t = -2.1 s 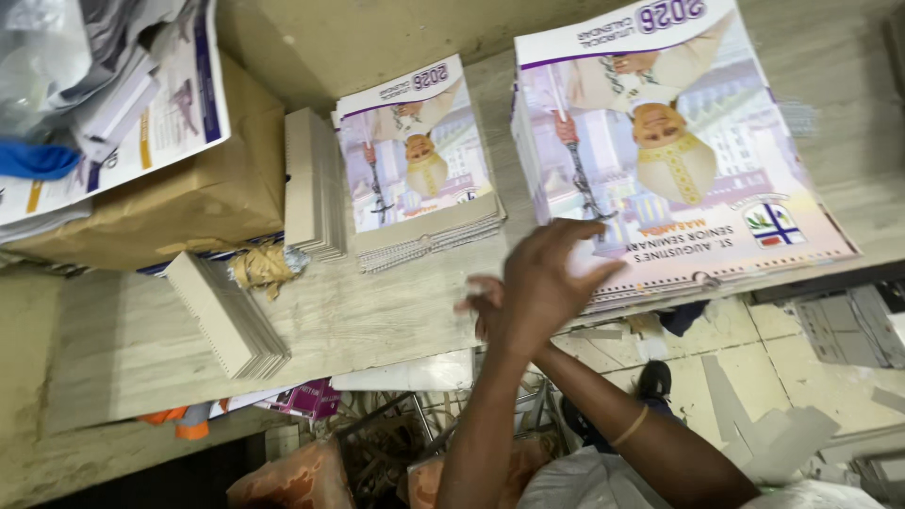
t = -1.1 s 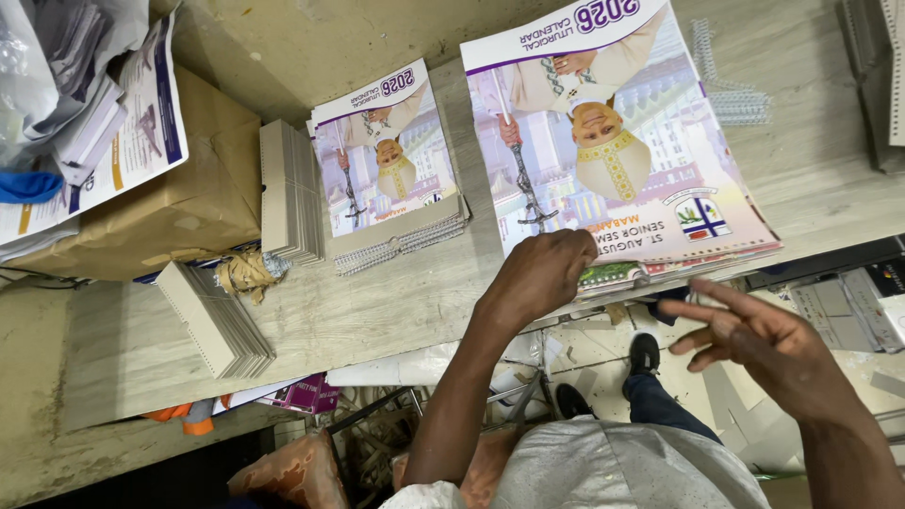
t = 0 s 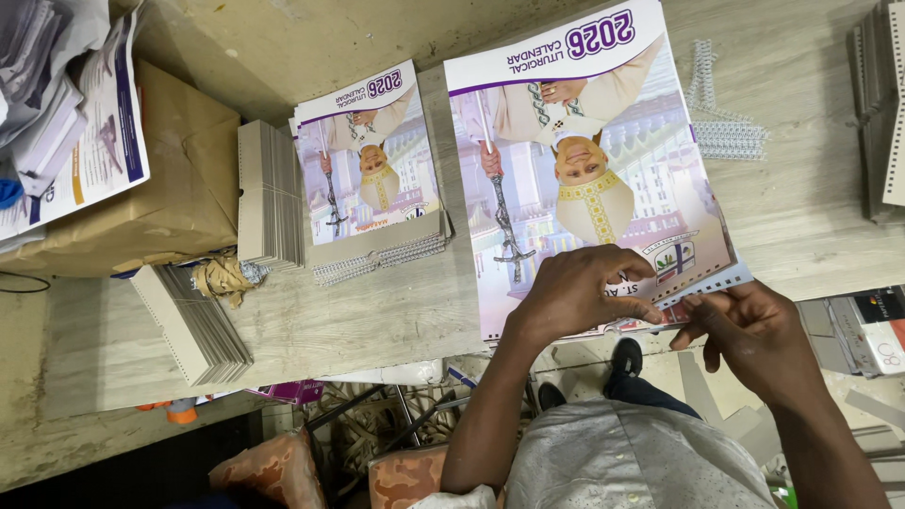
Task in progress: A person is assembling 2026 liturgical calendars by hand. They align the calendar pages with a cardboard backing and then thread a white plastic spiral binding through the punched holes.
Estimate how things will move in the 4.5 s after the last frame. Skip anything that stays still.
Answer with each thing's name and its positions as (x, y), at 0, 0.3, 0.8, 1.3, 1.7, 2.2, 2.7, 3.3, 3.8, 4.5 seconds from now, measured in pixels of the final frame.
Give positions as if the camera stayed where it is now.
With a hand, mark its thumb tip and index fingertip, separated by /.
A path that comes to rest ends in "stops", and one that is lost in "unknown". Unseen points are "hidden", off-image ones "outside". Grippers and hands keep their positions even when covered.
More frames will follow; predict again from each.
left hand: (664, 329)/(651, 287) (654, 323)/(646, 287) (649, 306)/(643, 293) (639, 299)/(642, 299) (631, 295)/(622, 308) (644, 308)/(636, 305) (659, 323)/(631, 301) (664, 324)/(662, 299) (659, 316)/(660, 301) (654, 316)/(658, 301)
right hand: (689, 310)/(685, 321) (676, 318)/(690, 304) (679, 316)/(675, 314) (676, 317)/(690, 311) (730, 301)/(739, 281) (687, 320)/(682, 331) (690, 326)/(683, 313) (681, 309)/(686, 326) (673, 318)/(679, 309) (672, 317)/(679, 310)

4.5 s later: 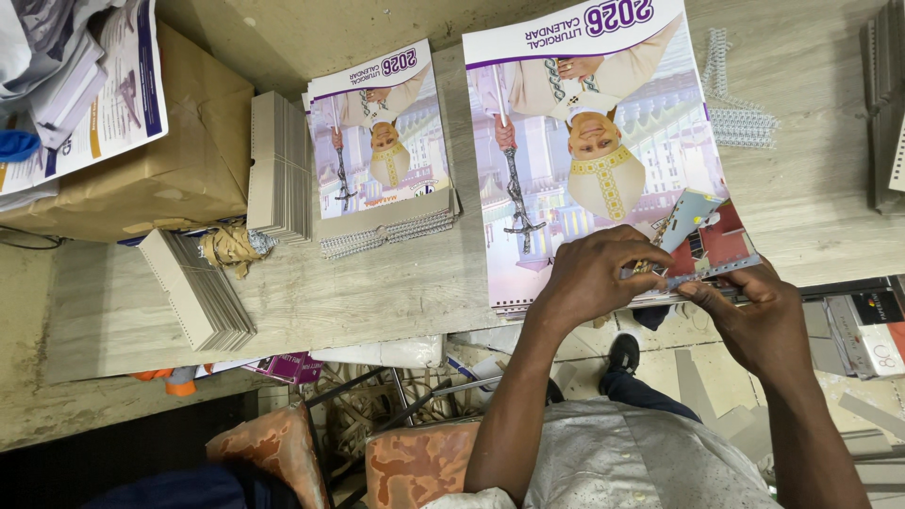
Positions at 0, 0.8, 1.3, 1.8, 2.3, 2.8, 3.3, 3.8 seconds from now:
large 2026 calendar page set: (597, 151) (599, 150) (594, 146) (596, 147) (599, 147) (605, 147) (640, 157) (637, 87)
left hand: (666, 288)/(670, 274) (639, 267)/(642, 249) (665, 288)/(671, 260) (669, 287)/(671, 266) (622, 248)/(615, 205) (508, 358)/(567, 376) (502, 215)/(513, 212) (531, 212)/(526, 224)
right hand: (682, 292)/(690, 287) (696, 290)/(695, 296) (696, 282)/(698, 284) (694, 282)/(691, 281) (779, 263)/(773, 251) (717, 200)/(698, 174) (785, 136)/(773, 120) (772, 143)/(773, 163)

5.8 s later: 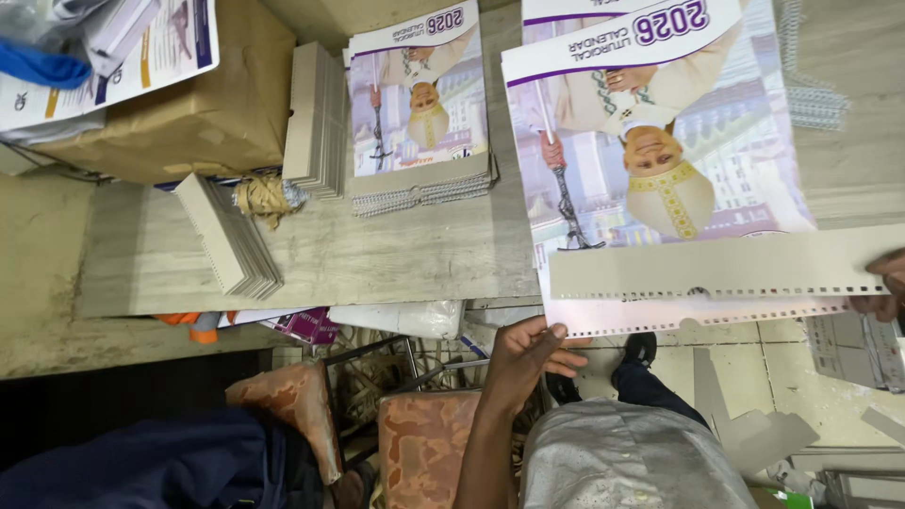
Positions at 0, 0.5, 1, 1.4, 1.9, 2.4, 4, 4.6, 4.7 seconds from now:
large 2026 calendar page set: (658, 163) (657, 160) (669, 169) (632, 195) (620, 207) (623, 208) hidden (658, 152) (637, 160)
punched grey cardboard strip: hidden (712, 287) (694, 292) (654, 330) (637, 333) (637, 333) hidden (679, 273) (669, 274)
small bunch of white spiral pieces: (790, 40) (790, 40) (790, 40) (803, 24) outside (780, 39) outside (435, 180) (378, 247)
left hand: (564, 334)/(577, 332) (559, 327)/(577, 340) (558, 330)/(558, 356) (528, 356)/(535, 360) (516, 365)/(517, 358) (511, 366)/(519, 361) unknown

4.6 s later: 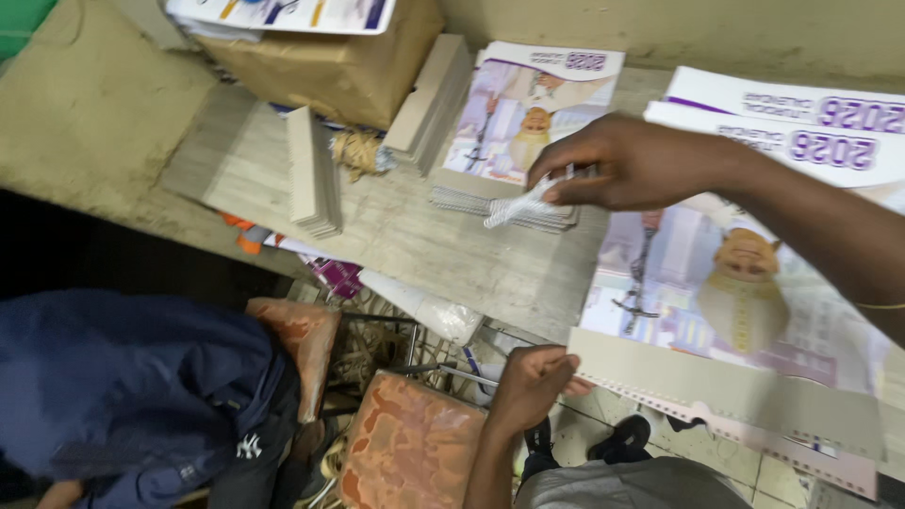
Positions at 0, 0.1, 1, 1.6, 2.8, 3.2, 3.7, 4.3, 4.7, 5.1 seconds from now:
large 2026 calendar page set: (749, 276) (726, 275) (722, 271) (712, 281) (711, 275) (713, 275) (751, 280) (743, 281) stops
punched grey cardboard strip: (721, 396) (711, 393) (690, 386) (676, 399) (666, 392) (668, 394) (718, 397) (714, 392) (724, 404) (725, 410)
small bunch of white spiral pieces: (520, 206) (440, 243) (362, 207) stops
white spiral binding: hidden hidden hidden hidden outside outside (626, 420) (625, 413) (636, 409) (637, 408)
left hand: (576, 366)/(584, 380) (580, 366)/(590, 377) (557, 376)/(563, 393) (547, 378)/(549, 374) (544, 373)/(541, 364) (544, 374)/(543, 374) (574, 382)/(578, 372) (578, 397)/(589, 387) stops
right hand: (553, 202)/(530, 193) (448, 225)/(431, 220) unknown

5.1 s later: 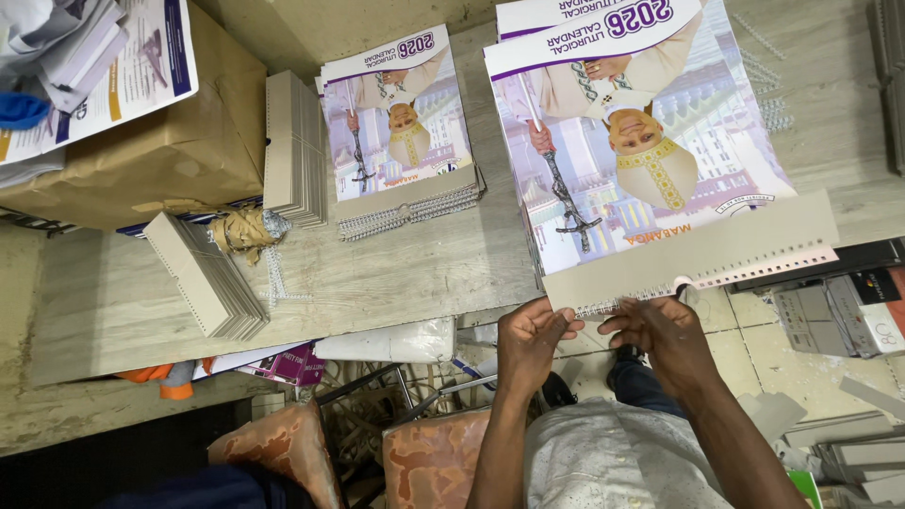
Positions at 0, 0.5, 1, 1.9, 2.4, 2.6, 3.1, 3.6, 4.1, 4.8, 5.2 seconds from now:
large 2026 calendar page set: (641, 147) (641, 148) (648, 137) (618, 159) (638, 146) (636, 145) (638, 144) (635, 144) stops
punched grey cardboard strip: (689, 257) (697, 262) (692, 254) (656, 293) (683, 276) (682, 272) (685, 270) (683, 268) (679, 269) (673, 270) (663, 273)
white spiral binding: (622, 303) (624, 304) (627, 297) (585, 325) (607, 315) (606, 313) (612, 313) (607, 309) (607, 309) (605, 308) (598, 309)
white spiral binding: hidden hidden hidden hidden (769, 316) (758, 300) (755, 311) (763, 305) (746, 307) (739, 282) (724, 280)
left hand: (572, 322)/(572, 310) (575, 317)/(573, 304) (596, 307)/(577, 310) (587, 316)/(583, 340) (681, 286)/(691, 309) (684, 285)/(688, 302) (700, 301)/(701, 311) (685, 292)/(695, 307) (689, 295)/(691, 308) (694, 298)/(693, 310) (686, 300)/(684, 307)
right hand: (627, 310)/(628, 323) (664, 297)/(663, 308) (664, 282)/(662, 325) (781, 4)/(790, 22) (751, 309)/(741, 334) (726, 301)/(716, 307) (729, 292)/(726, 289) (728, 301)/(724, 303) (720, 294)/(716, 290) (722, 287)/(732, 323) (767, 270)/(782, 276)

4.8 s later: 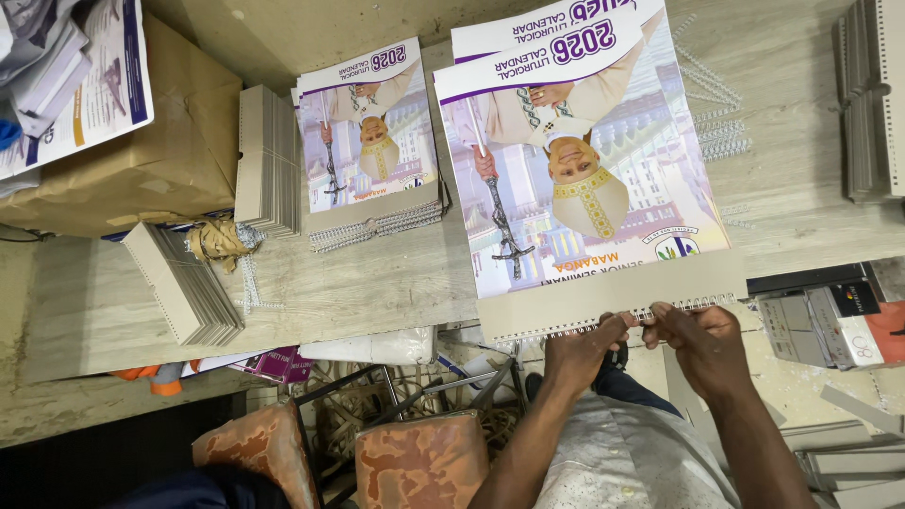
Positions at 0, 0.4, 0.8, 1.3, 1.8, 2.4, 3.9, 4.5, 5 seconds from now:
large 2026 calendar page set: (577, 173) (574, 173) (578, 169) (607, 193) (497, 188) (339, 142) (349, 135) stops
punched grey cardboard strip: (612, 297) (605, 298) (603, 289) (653, 313) (509, 339) (351, 212) (358, 210) (364, 205) (364, 205)
white spiral binding: (546, 332) (547, 331) (543, 324) (572, 363) (376, 400) (277, 246) (291, 232) stops
white spiral binding: (682, 307) (667, 305) (669, 304) (719, 328) (577, 355) (388, 221) (399, 213) stops
left hand: (626, 328)/(628, 337) (620, 328)/(624, 332) (629, 325)/(632, 334) (555, 341)/(546, 367) (416, 356)/(395, 338) (312, 231)/(317, 234) (395, 217)/(405, 214) (365, 153)/(373, 144) (382, 169)/(389, 160)
right hand: (659, 314)/(668, 350) (702, 300)/(716, 306) (700, 301)/(694, 316) (714, 327)/(702, 351) (584, 356)/(567, 383) (385, 216)/(399, 219) (602, 380)/(580, 364) stops

